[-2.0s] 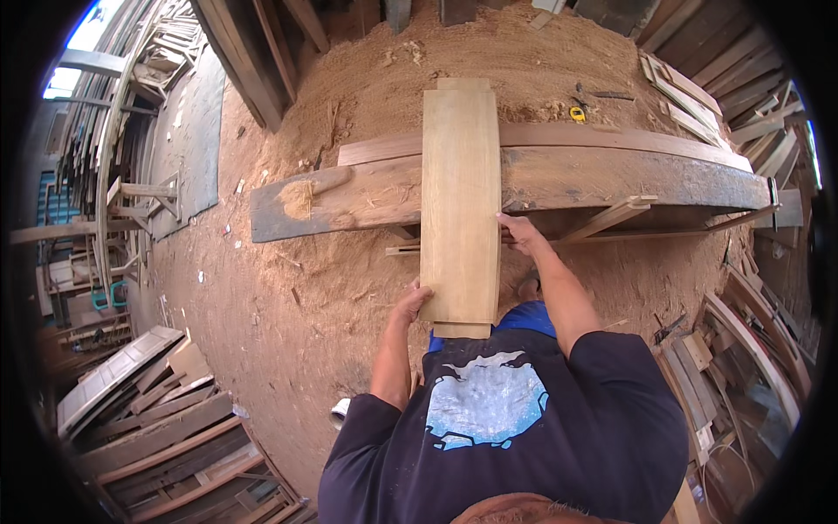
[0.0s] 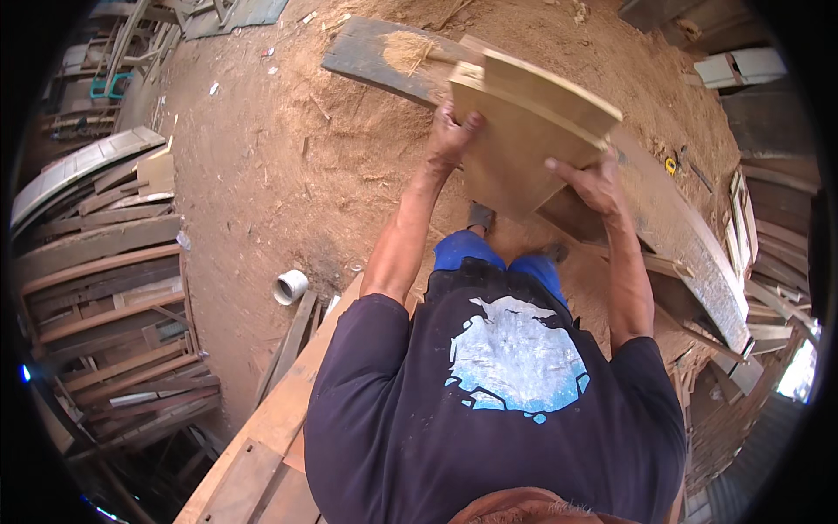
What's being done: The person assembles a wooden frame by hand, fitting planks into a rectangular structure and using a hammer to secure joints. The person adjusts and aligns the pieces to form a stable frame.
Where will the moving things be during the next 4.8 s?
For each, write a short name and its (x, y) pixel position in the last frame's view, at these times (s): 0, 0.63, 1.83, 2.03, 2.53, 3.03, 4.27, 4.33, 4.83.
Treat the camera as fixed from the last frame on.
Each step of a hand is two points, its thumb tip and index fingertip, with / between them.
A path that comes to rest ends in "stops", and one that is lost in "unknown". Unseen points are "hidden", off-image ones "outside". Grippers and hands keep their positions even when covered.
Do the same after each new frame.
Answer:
wide short plank with tenons: (521, 138) (472, 116) (466, 136) (464, 134) (463, 130) (473, 127) (470, 140) stops
left hand: (480, 116)/(481, 92) (444, 95)/(429, 81) (477, 81)/(466, 87) (479, 78)/(468, 84) (475, 71)/(466, 77) (468, 72)/(455, 71) (457, 112)/(429, 102) (454, 131)/(435, 126) (479, 195)/(471, 192)
right hand: (550, 158)/(555, 136) (492, 128)/(498, 116) (510, 140)/(514, 124) (511, 138)/(515, 121) (505, 133)/(509, 117) (489, 133)/(495, 121) (527, 159)/(534, 143) (537, 179)/(543, 164) (560, 295)/(559, 301)

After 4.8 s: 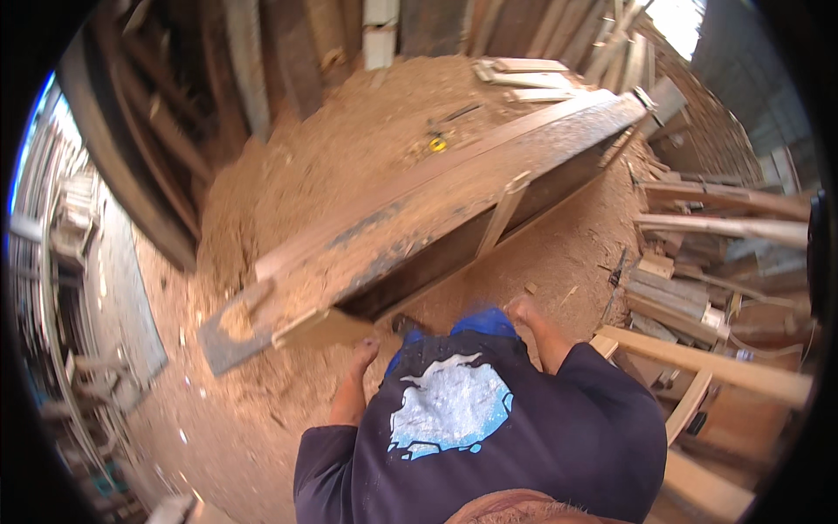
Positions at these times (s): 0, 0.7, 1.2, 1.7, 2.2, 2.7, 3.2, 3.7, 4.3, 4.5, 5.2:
long reddish plank with mortise slot: (426, 168) (426, 168) (426, 168) (426, 168) (426, 168) (426, 168) (426, 168) (426, 168) (426, 168) (426, 168) (473, 219)
left hand: (381, 340)/(378, 344) (500, 318)/(494, 316) (488, 300)/(480, 301) (531, 210)/(523, 208) (534, 240)/(529, 246) (555, 244)/(550, 248) (532, 230)/(527, 236) (547, 195)/(536, 194) (544, 183)/(517, 185) (547, 180)/(520, 186) (545, 181)/(521, 193)
right hand: (505, 308)/(510, 310) (558, 354)/(557, 357) (557, 306)/(557, 309) (591, 294)/(588, 299) (617, 243)/(614, 247) (620, 210)/(621, 215) (597, 160)/(594, 163) (562, 117)/(562, 121) (528, 131)/(515, 119) (527, 140)/(513, 129) (530, 146)/(519, 140)

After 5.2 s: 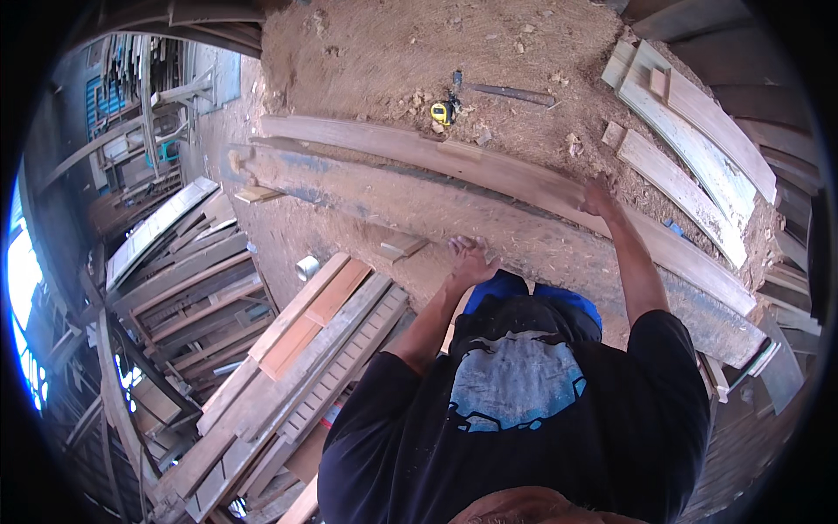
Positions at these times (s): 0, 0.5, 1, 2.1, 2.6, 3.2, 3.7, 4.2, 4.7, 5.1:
long reddish plank with mortise slot: (511, 174) (496, 175) (467, 227) (459, 245) (402, 264) (331, 289) (362, 278) (378, 296) (369, 303) (378, 302)
left hand: (498, 261)/(478, 237) (504, 257)/(482, 232) (464, 216)/(456, 204) (449, 184)/(469, 179) (422, 214)/(442, 208) (313, 252)/(326, 219) (334, 218)/(355, 185) (327, 225)/(342, 199) (288, 250)/(307, 218) (304, 232)/(308, 218)
right hand: (581, 209)/(590, 186) (595, 217)/(599, 193) (590, 236)/(597, 211) (550, 304)/(556, 291) (546, 312)/(558, 282) (502, 341)/(519, 319) (490, 341)/(501, 323) (503, 343)/(518, 316) (518, 347)/(520, 325) (517, 348)/(525, 322)

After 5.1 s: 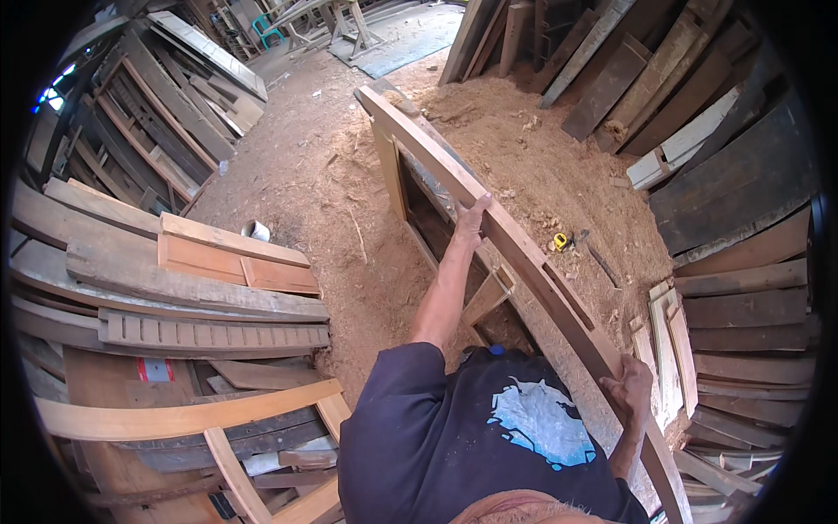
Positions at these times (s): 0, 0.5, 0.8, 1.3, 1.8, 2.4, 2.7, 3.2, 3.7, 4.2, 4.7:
long reddish plank with mortise slot: (550, 286) (546, 301) (539, 307) (540, 305) (537, 307) (539, 308) (537, 315) (553, 339) (554, 341) (556, 348) (579, 370)
left hand: (491, 195)/(465, 193) (483, 207)/(465, 205) (480, 214)/(458, 213) (483, 243)/(496, 242) (474, 247)/(486, 253) (474, 246)/(490, 244) (470, 243)/(480, 246) (495, 229)/(466, 232) (494, 229)/(487, 234) (493, 233)/(480, 236) (555, 315)/(558, 287)
right hand: (604, 384)/(621, 362) (593, 385)/(609, 366) (581, 386)/(596, 368) (581, 386)/(595, 368) (578, 389)/(592, 371) (581, 387)/(594, 371) (574, 388)/(587, 376) (570, 374)/(575, 365) (572, 374)/(578, 363) (571, 377)/(574, 369) (568, 393)/(592, 382)

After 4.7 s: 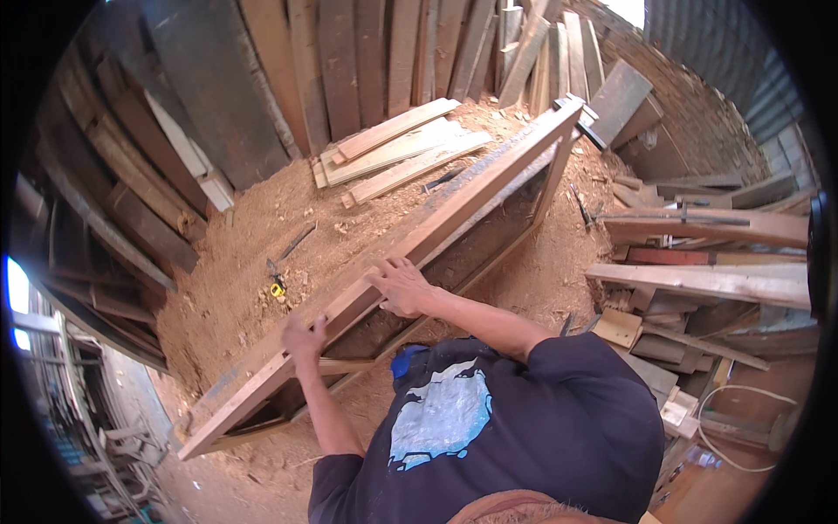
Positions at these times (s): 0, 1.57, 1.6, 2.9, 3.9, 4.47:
long reddish plank with mortise slot: (367, 288) (410, 244) (410, 245) (398, 266) (402, 271) (389, 281)
black axe-like hammer: (583, 126) (583, 126) (583, 126) (583, 126) (583, 126) (575, 105)
left hand: (318, 320)/(295, 317) (491, 195)/(480, 176) (492, 196)/(480, 176) (487, 203)/(476, 187) (491, 211)/(482, 196) (492, 208)/(478, 197)
right hand: (385, 303)/(372, 278) (554, 186)/(562, 174) (553, 183)/(561, 171) (569, 125)/(556, 134) (575, 144)/(570, 151) (577, 96)/(580, 94)

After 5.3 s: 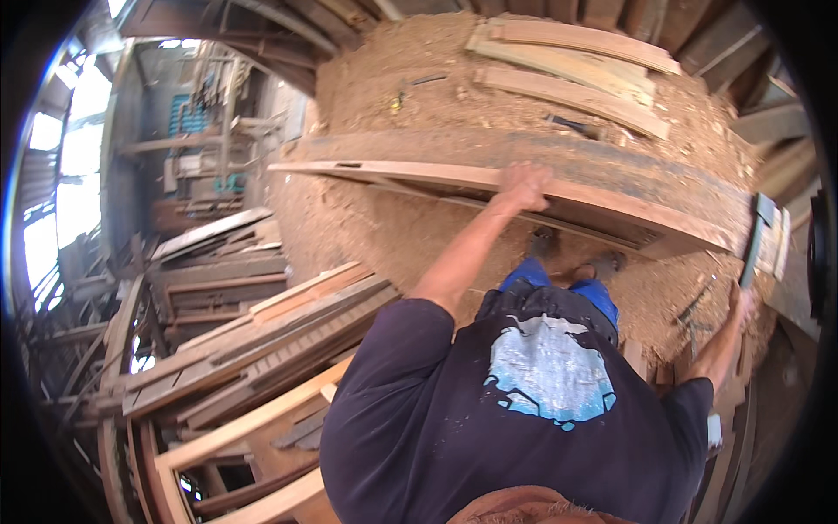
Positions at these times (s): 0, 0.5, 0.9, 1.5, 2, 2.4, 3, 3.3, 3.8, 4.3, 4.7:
black axe-like hammer: (756, 238) (740, 243) (710, 290) (545, 258) (414, 281) (383, 288) (311, 163) (341, 155) (353, 156) (355, 164) (360, 171)
left hand: (542, 205)/(541, 181) (547, 205)/(547, 182) (558, 203)/(560, 169) (475, 267)/(462, 247) (386, 288)/(393, 279) (360, 302)/(361, 291) (399, 295)/(400, 294) (397, 297)/(404, 298) (350, 273)/(354, 274) (323, 221)/(319, 215) (291, 185)/(280, 172)
right hand: (733, 275)/(749, 284) (710, 269)/(713, 278) (672, 319)/(672, 329) (561, 290)/(571, 285) (427, 293)/(429, 275) (393, 302)/(400, 294) (305, 183)/(309, 177) (332, 170)/(337, 162) (332, 175)/(336, 165) (331, 186)/(336, 172) (332, 188)/(339, 175)

